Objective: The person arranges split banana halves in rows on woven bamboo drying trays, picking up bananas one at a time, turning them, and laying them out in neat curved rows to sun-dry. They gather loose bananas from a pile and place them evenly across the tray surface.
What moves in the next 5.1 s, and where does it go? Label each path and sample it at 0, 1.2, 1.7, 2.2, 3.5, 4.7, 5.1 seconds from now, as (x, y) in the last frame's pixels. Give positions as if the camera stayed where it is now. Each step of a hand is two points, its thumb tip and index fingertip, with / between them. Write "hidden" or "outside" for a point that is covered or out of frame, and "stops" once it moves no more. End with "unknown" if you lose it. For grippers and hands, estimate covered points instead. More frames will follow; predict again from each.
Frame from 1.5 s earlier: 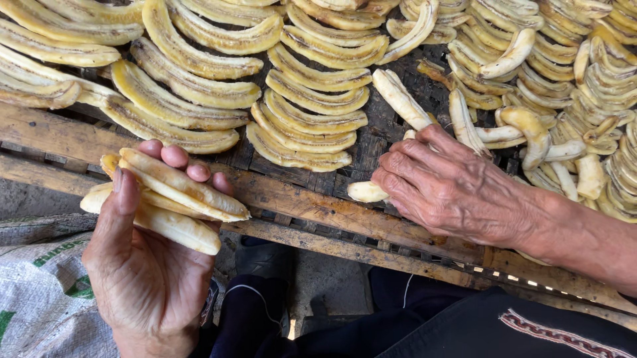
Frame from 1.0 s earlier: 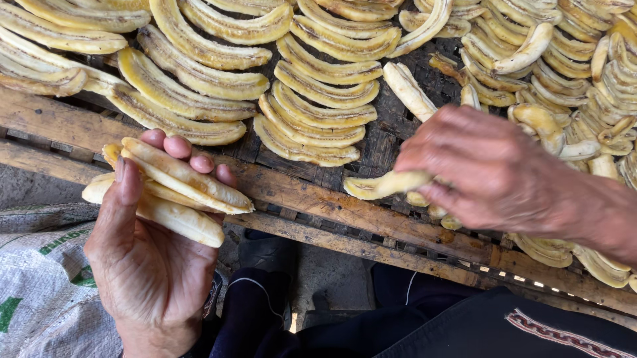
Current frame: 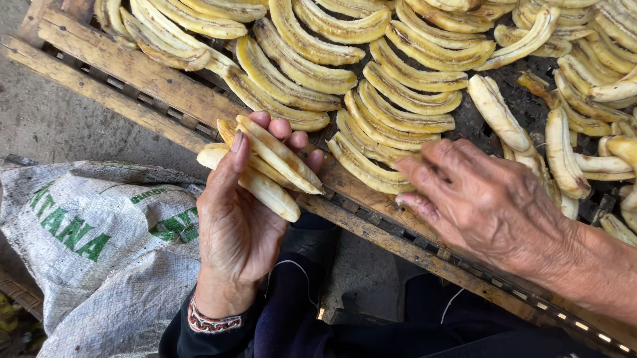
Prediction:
bunch of peeled banana halves: (262, 167) (352, 166) (374, 171) (367, 164) (393, 155) (337, 168) (347, 173)
yellow split banana half: (368, 174) (409, 174) stops
pale peeled banana: (498, 112) (481, 103) (440, 168) (442, 153) (483, 133) (401, 143) (417, 149)
long curved banana half: (525, 42) (525, 42) (525, 42) (542, 33) (458, 173) (359, 191) (372, 195)
split banana half: hidden hidden hidden hidden hidden (556, 12) (529, 30)
left hand: (235, 138)/(263, 118) (346, 140)/(367, 116) (373, 146)/(393, 126) (352, 142)/(375, 109) (392, 125)/(414, 100) (305, 146)/(341, 112) (319, 148)/(346, 116)
right hand: (416, 201)/(407, 163) (478, 129)/(476, 90) (508, 69)/(493, 43) (528, 52)/(531, 19) (514, 100)/(503, 94) (546, 29)/(549, 15) (496, 82)/(509, 64)

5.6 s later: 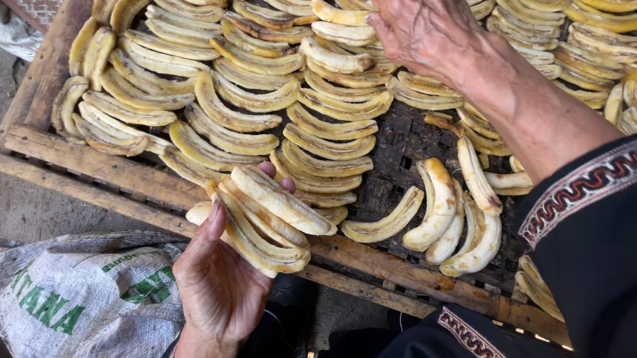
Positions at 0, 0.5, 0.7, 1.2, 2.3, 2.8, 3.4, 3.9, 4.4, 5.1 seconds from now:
bunch of peeled banana halves: (259, 221) (251, 222) (247, 225) (264, 226) (257, 230) (266, 234) stops
pale peeled banana: (282, 201) (274, 202) (270, 206) (286, 210) (277, 213) (287, 220) stops
long curved banana half: (255, 246) (250, 247) (246, 252) (258, 252) (253, 254) (260, 260) stops
short pale banana half: (340, 14) (353, 11) (392, 25) (427, 106) (434, 86) (434, 86) (434, 86) (434, 86) (434, 86) (424, 87)
split banana half: (422, 98) (422, 98) (422, 98) (422, 98) (422, 98) (422, 98) (422, 98) (422, 98) (426, 125) (421, 125)
small brown banana scrap: (442, 122) (442, 122) (442, 122) hidden hidden (447, 127) (442, 153) stops
left hand: (216, 210)/(262, 169) (207, 208)/(250, 169) (205, 213)/(246, 173) (225, 216)/(255, 175) (216, 219)/(246, 181) (225, 226)/(254, 188) (225, 226)/(254, 188) (226, 226)/(257, 188) (225, 224)/(256, 186) (230, 223)/(258, 186)

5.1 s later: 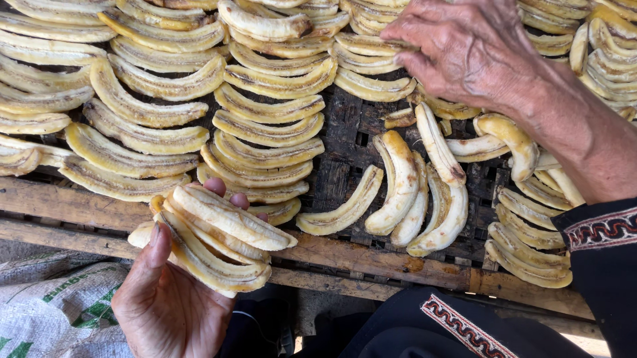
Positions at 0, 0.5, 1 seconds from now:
right hand: (405, 53)/(400, 35) (404, 53)/(404, 51) (422, 208)/(384, 180)

